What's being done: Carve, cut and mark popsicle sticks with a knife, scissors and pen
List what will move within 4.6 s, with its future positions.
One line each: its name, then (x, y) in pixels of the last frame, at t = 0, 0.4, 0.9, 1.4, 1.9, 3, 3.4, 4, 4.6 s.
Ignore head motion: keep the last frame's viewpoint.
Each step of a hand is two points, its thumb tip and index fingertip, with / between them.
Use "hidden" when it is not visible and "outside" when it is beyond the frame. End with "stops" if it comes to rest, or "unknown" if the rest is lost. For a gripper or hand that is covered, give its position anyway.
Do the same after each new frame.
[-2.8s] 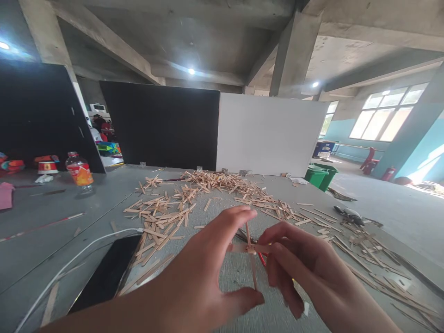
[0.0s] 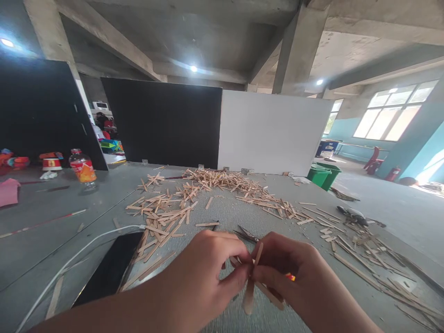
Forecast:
crossed popsicle stick assembly: (253, 276) (252, 277) (251, 278) (210, 199) (191, 196) hidden hidden hidden hidden
popsicle stick with slot outline: hidden hidden hidden hidden outside outside outside (213, 286) (243, 245)
wooden popsicle stick: (156, 265) (156, 265) (156, 265) (156, 265) (156, 265) (164, 278) (198, 282) (192, 284) hidden
wooden popsicle stick: (137, 277) (137, 277) (137, 277) (137, 277) (137, 277) (149, 293) (184, 292) (178, 294) hidden
left hand: (246, 265)/(253, 287) (243, 270)/(247, 292) (238, 279)/(243, 290) (204, 197)/(204, 206) (193, 205)/(190, 202) (183, 266)/(181, 261) (202, 272)/(202, 265) (199, 274)/(202, 266) (251, 257)/(251, 275)
right hand: (254, 272)/(258, 274) (255, 276)/(257, 278) (254, 277)/(256, 281) (254, 241)/(251, 246) (262, 285)/(255, 276) (267, 299)/(260, 288) outside (234, 296)/(231, 309) (241, 271)/(243, 294)

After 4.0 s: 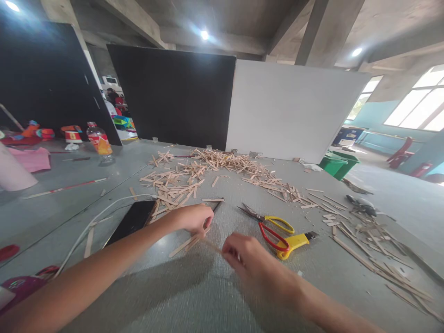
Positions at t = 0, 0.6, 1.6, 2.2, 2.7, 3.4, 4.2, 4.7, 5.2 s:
popsicle stick with slot outline: (214, 247) (243, 215) (241, 209) (245, 206) hidden hidden hidden hidden hidden
wooden popsicle stick: (195, 240) hidden hidden hidden (197, 239) (251, 272) (235, 251) (238, 248) hidden
wooden popsicle stick: (182, 246) hidden hidden hidden (220, 226) stops
black pen: (217, 205) (217, 205) (217, 205) (217, 205) (217, 205) (217, 205) (251, 226) (275, 240) (279, 241)
left hand: (202, 238)/(205, 232) (248, 222)/(247, 237) (230, 203)/(236, 205) (227, 199)/(236, 200) (210, 195)/(209, 183) (240, 263)/(239, 262) (241, 266)/(238, 272) (243, 271)/(243, 270) (247, 278)/(245, 261)
right hand: (231, 256)/(228, 265) (238, 234)/(239, 252) (250, 221)/(250, 234) (260, 218)/(260, 221) (284, 208)/(280, 199) (256, 207)/(250, 211) (236, 218)/(232, 213) (258, 222)/(258, 234) (251, 230)/(254, 242)

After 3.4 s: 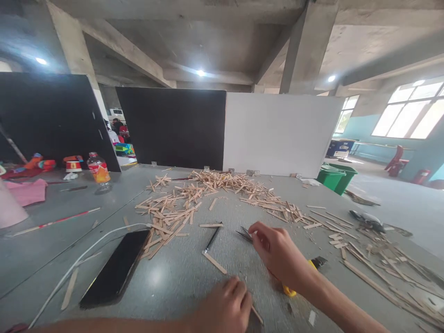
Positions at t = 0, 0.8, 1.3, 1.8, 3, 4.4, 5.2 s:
wooden popsicle stick: (257, 314) (237, 286) (240, 283) hidden (249, 296) (249, 295) (250, 300)
black pen: (212, 239) (249, 256) (274, 268) (278, 269) (274, 270) (269, 269) (269, 269)
left hand: (243, 302)/(243, 301) (244, 307)/(242, 315) (246, 315)/(248, 313) (253, 324)/(249, 299) (250, 318)/(251, 279) (248, 315)/(249, 275) (254, 323)/(252, 281)
right hand: (255, 232)/(249, 237) (235, 245)/(231, 239) (259, 250)/(261, 264) (252, 260)/(257, 274) (248, 273)/(258, 289) stops

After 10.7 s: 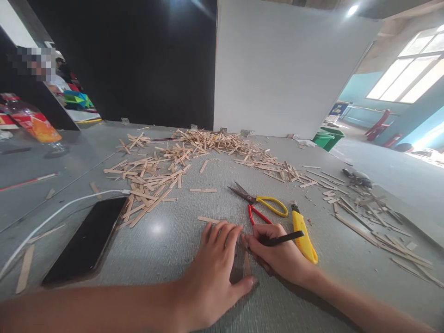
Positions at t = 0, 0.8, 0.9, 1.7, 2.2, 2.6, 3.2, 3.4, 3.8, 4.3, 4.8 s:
wooden popsicle stick: (246, 261) (246, 259) (246, 260) (253, 259) (252, 247) (248, 245) (241, 239) (240, 240) (244, 255) (247, 258) (247, 258)
black pen: (279, 240) (277, 240) (277, 240) (291, 234) (292, 236) (291, 236) (287, 238) (287, 239) (284, 243) (281, 241) (280, 241)
left hand: (249, 278)/(244, 233) (247, 278)/(242, 229) (247, 278)/(243, 230) (229, 249)/(243, 233) (248, 272)/(247, 274) (231, 255)/(233, 268) (232, 257)/(246, 252) (231, 258)/(246, 251) (245, 274)/(246, 241) (250, 281)/(246, 238) (251, 281)/(246, 239)
right hand: (244, 237)/(259, 254) (243, 239)/(259, 253) (244, 239)/(260, 253) (255, 218)/(265, 239) (256, 217)/(267, 236) (256, 218)/(265, 237) (251, 224)/(260, 242) (251, 224)/(260, 243) (247, 234)/(259, 250) (242, 241)/(259, 253) (242, 239)/(257, 254)

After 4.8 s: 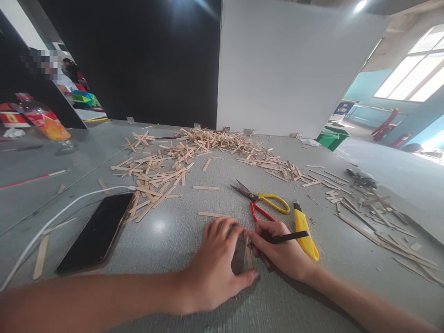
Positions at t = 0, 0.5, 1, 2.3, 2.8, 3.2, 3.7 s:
right hand: (244, 235)/(259, 250) (244, 235)/(259, 249) (244, 235)/(259, 249) (247, 233)/(261, 250) (249, 227)/(261, 245) (244, 236)/(260, 250) (245, 233)/(259, 248)

